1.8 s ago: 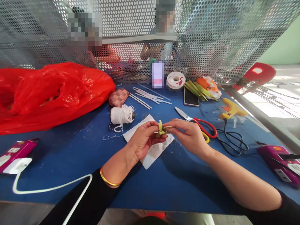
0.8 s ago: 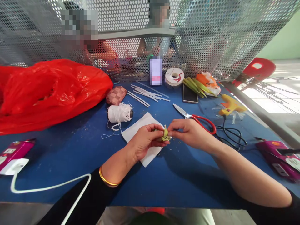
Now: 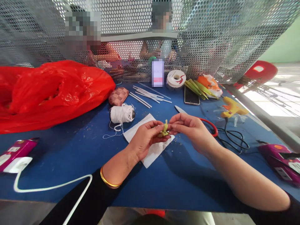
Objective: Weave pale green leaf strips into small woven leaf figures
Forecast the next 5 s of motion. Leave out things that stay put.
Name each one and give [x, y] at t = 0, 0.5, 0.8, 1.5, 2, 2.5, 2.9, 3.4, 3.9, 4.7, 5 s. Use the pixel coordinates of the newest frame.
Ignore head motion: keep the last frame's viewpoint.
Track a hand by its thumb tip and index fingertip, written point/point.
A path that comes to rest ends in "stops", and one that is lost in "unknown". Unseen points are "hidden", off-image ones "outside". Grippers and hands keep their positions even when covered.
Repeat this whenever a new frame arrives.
pale green woven leaf figure: [165, 130] [166, 132] [164, 130] [165, 131] [170, 132] [163, 125] [162, 125] [161, 125] [162, 124] [160, 119] [161, 120]
left hand: [163, 127]/[163, 126] [165, 126]/[164, 129] [164, 124]/[163, 127] [162, 125]/[158, 129] [167, 128]/[163, 132] [161, 119]/[158, 125] [158, 120]/[155, 124] [156, 119]/[154, 124] [157, 117]/[154, 122] [164, 122]/[161, 131] [166, 122]/[161, 133]
right hand: [170, 126]/[171, 124] [167, 125]/[167, 126] [168, 123]/[170, 128] [169, 122]/[171, 127] [173, 119]/[176, 125] [171, 117]/[168, 123] [166, 125]/[168, 128] [166, 126]/[170, 128] [166, 126]/[170, 126] [164, 130]/[167, 133] [168, 124]/[168, 123]

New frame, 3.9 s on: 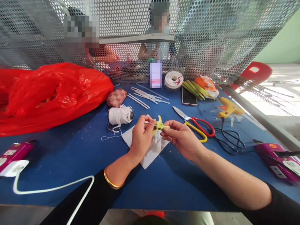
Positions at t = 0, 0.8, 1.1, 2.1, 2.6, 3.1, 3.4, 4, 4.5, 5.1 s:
pale green woven leaf figure: [159, 125] [158, 120] [159, 121] [167, 144] [166, 134] [164, 137] [167, 139] [169, 138] [168, 137] [171, 147]
left hand: [155, 119]/[152, 123] [162, 123]/[159, 132] [163, 123]/[158, 134] [173, 139]/[170, 144] [168, 127]/[167, 137] [164, 124]/[171, 135] [172, 130]/[173, 143] [175, 137]/[170, 145] [173, 136]/[165, 144] [175, 144]/[171, 147]
right hand: [164, 127]/[167, 127] [161, 131]/[164, 134] [165, 125]/[165, 124] [164, 130]/[167, 133] [168, 121]/[166, 124] [162, 128]/[167, 132] [165, 126]/[170, 132] [165, 125]/[168, 129] [165, 126]/[166, 131] [161, 135]/[166, 137]

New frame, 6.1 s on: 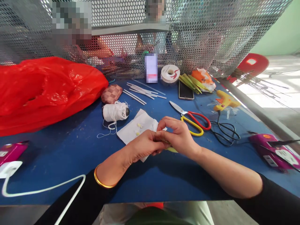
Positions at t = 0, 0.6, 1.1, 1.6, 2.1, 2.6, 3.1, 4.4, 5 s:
pale green woven leaf figure: [171, 149] [155, 122] [156, 121] [153, 116] [152, 119] [151, 117] [155, 123] [164, 130] [153, 117]
left hand: [174, 147]/[167, 149] [166, 128]/[161, 126] [163, 126]/[159, 126] [160, 123]/[157, 116] [157, 121]/[154, 115] [155, 118]/[154, 115] [165, 123]/[163, 122] [169, 134]/[168, 136] [158, 121]/[155, 116]
right hand: [156, 131]/[160, 136] [159, 122]/[164, 130] [163, 117]/[170, 129] [152, 127]/[154, 139] [152, 135]/[159, 148] [155, 126]/[158, 138] [160, 118]/[165, 127] [164, 121]/[168, 126] [155, 126]/[159, 139]

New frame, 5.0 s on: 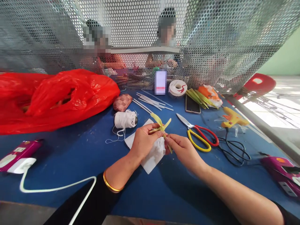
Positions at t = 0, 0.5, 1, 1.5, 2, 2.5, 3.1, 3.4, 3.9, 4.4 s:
pale green woven leaf figure: [162, 128] [164, 130] [162, 126] [168, 136] [167, 139] [170, 134] [172, 137] [172, 139] stops
left hand: [168, 132]/[164, 128] [167, 132]/[165, 128] [165, 130]/[163, 128] [170, 136]/[173, 133] [170, 143]/[171, 139] [172, 140]/[174, 132] [175, 141]/[175, 145] [174, 141]/[175, 141] stops
right hand: [164, 137]/[167, 150] [164, 143]/[167, 154] [169, 134]/[170, 145] [169, 132]/[171, 133] [172, 132]/[183, 132] [176, 127]/[177, 127] [172, 135]/[174, 138] [178, 130]/[181, 134] [171, 135]/[174, 139] [175, 131]/[174, 133]

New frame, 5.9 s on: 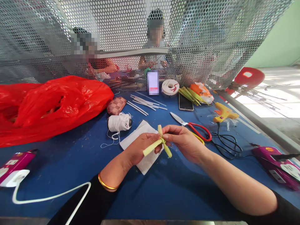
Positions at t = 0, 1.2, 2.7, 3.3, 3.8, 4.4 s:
pale green woven leaf figure: [161, 141] [161, 143] [155, 132] [152, 138] stops
left hand: [162, 133]/[168, 147] [168, 139]/[168, 143] [157, 126]/[162, 131] [160, 134]/[157, 142] [157, 138]/[155, 145] [160, 133]/[162, 143]
right hand: [161, 135]/[161, 136] [164, 129]/[165, 132] [161, 133]/[158, 132] [162, 134]/[160, 137] [164, 132]/[162, 136] [158, 133]/[157, 138]

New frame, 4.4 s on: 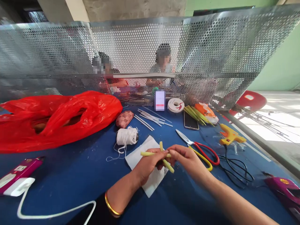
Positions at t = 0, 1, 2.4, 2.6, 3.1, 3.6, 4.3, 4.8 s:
pale green woven leaf figure: [161, 156] [173, 157] [173, 157] [170, 157] [167, 147] [166, 149] [166, 150] [164, 153]
left hand: [168, 150]/[170, 162] [174, 157]/[174, 163] [173, 155]/[173, 160] [173, 155]/[173, 160] [170, 150]/[169, 147] [170, 151]/[166, 148] [168, 150]/[167, 147] [170, 155]/[167, 160]
right hand: [167, 151]/[166, 156] [172, 146]/[172, 152] [170, 149]/[171, 153] [171, 147]/[169, 147] [164, 155]/[168, 168] [164, 162]/[169, 175] [168, 150]/[172, 158] [170, 154]/[174, 161]

